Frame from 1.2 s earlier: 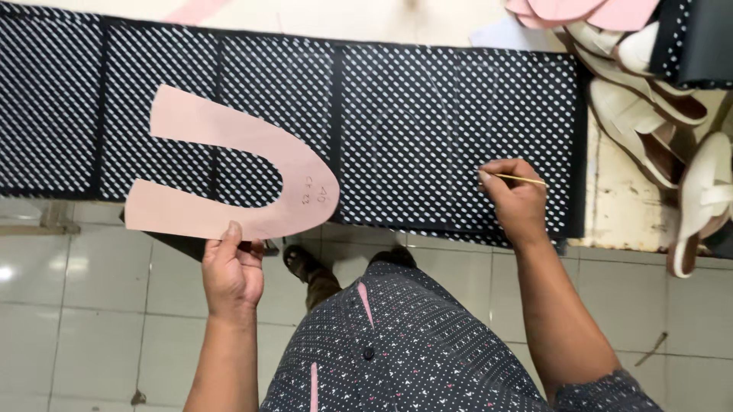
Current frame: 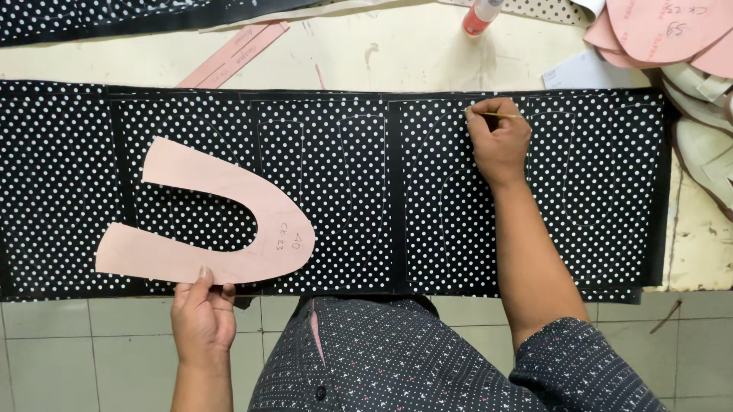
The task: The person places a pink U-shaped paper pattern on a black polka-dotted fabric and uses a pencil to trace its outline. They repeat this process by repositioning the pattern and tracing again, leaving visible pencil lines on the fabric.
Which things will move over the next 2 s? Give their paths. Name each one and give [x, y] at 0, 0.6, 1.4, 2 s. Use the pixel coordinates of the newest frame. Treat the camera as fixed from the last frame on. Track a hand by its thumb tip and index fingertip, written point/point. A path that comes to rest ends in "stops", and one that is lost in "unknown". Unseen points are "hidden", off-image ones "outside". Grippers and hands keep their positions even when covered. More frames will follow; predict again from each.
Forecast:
pink U-shaped paper pattern: [273, 227] [274, 227] [223, 253] [224, 262]
thin yellow pencil: [495, 114] [497, 117] [363, 299] [353, 304]
left hand: [202, 271]/[201, 265] [205, 267]/[202, 257] [147, 294]/[145, 285] [150, 303]/[150, 297]
right hand: [470, 112]/[475, 110] [472, 115]/[474, 111] [345, 299]/[341, 296] [338, 301]/[335, 298]

